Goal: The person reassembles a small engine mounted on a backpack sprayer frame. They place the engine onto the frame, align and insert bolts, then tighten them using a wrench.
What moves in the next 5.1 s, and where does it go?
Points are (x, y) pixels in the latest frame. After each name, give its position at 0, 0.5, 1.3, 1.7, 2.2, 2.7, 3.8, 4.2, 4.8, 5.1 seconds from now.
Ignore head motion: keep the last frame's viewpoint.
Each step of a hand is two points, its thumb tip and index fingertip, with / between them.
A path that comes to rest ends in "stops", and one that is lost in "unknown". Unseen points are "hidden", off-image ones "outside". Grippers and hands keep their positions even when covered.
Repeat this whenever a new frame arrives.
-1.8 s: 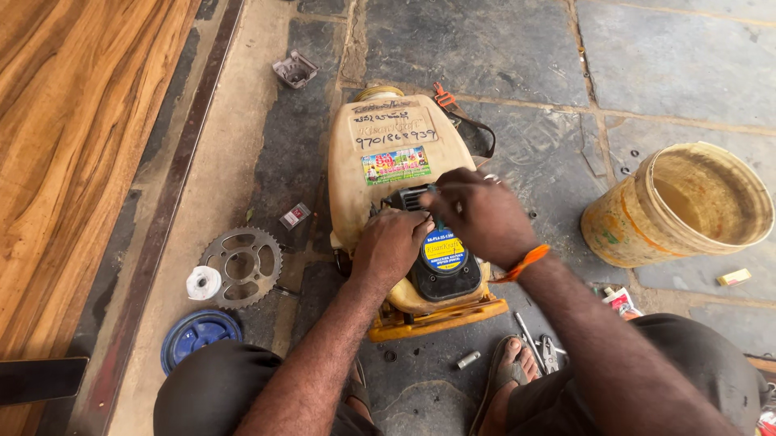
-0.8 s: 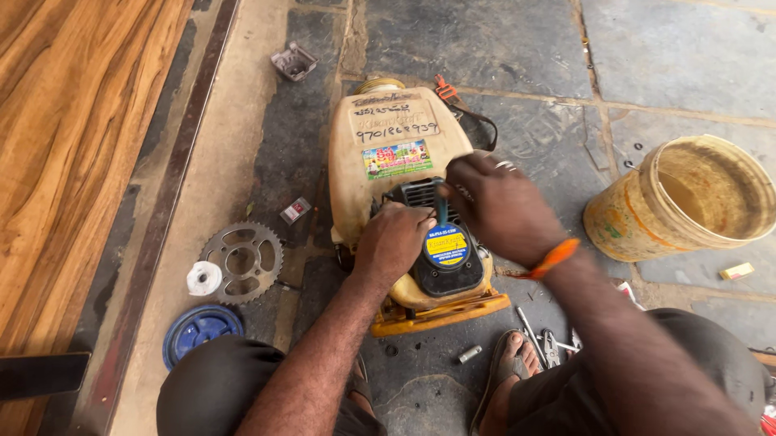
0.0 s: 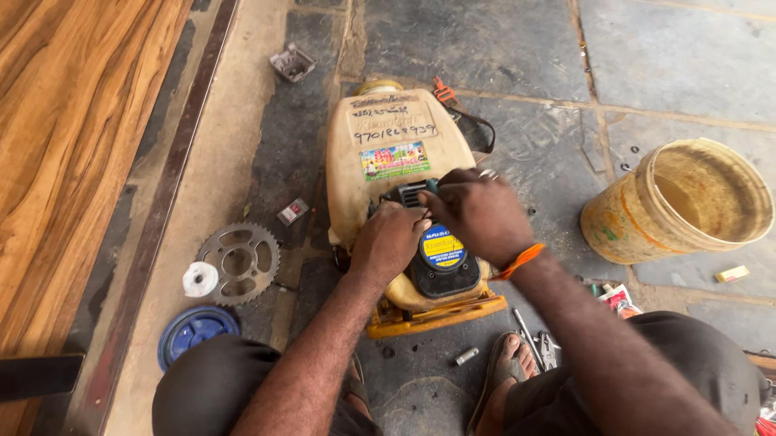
teal-handled T-wrench: (430, 191) (430, 190) (433, 209) (432, 212) (422, 195) (415, 188) (492, 228) (496, 228) (507, 246) (501, 235)
left hand: (428, 222)/(424, 218) (430, 222)/(422, 221) (431, 224)/(423, 226) (430, 226)/(425, 224) (428, 230)/(415, 228) (420, 219)/(410, 228) (486, 255)/(483, 247) (483, 259)/(474, 253) (483, 254)/(486, 249) (483, 255)/(483, 247)
right hand: (424, 202)/(435, 201) (422, 197)/(435, 203) (436, 218)/(440, 198) (439, 219)/(427, 195) (417, 215)/(437, 209) (410, 198)/(435, 204) (487, 238)/(498, 230) (490, 243)/(497, 203) (535, 245)/(497, 203) (505, 244)/(502, 228)

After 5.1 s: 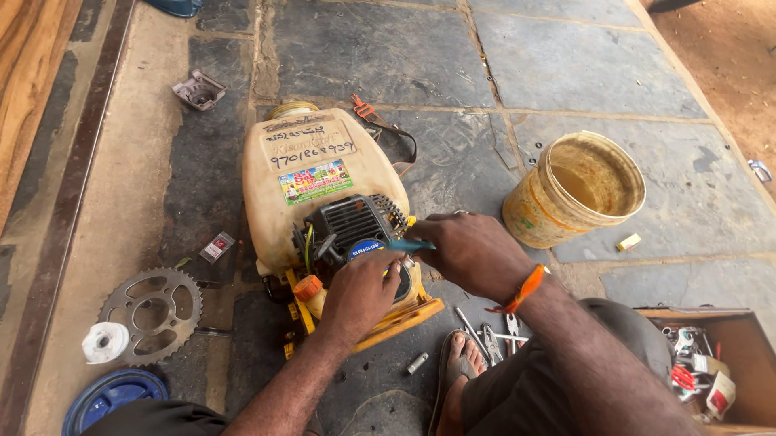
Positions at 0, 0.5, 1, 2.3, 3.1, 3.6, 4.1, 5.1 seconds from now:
left hand: (399, 266)/(399, 258) (405, 266)/(388, 267) (404, 272)/(399, 262) (408, 272)/(396, 274) (403, 266)/(398, 257) (413, 271)/(403, 264) (409, 269)/(412, 265) (408, 261)/(407, 258)
right hand: (410, 255)/(407, 239) (414, 284)/(405, 212) (418, 272)/(405, 240) (433, 283)/(418, 217) (405, 271)/(404, 204) (412, 260)/(413, 248) (415, 284)/(390, 220) (423, 268)/(404, 227)

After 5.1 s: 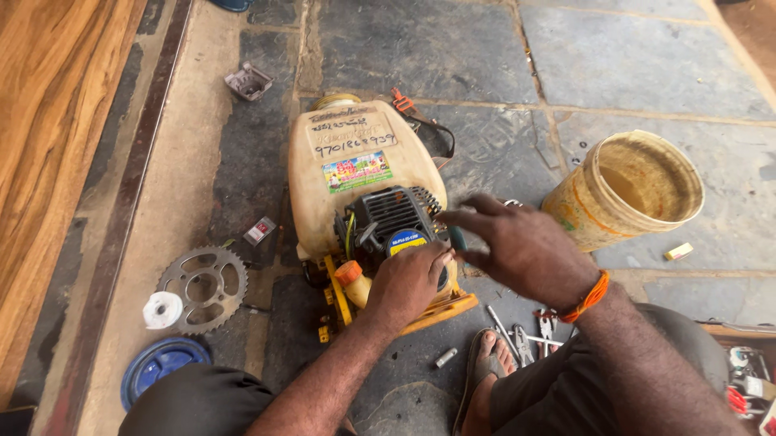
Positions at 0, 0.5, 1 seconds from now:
right hand: (465, 262)/(447, 218) (457, 257)/(452, 203) (447, 241)/(442, 222)

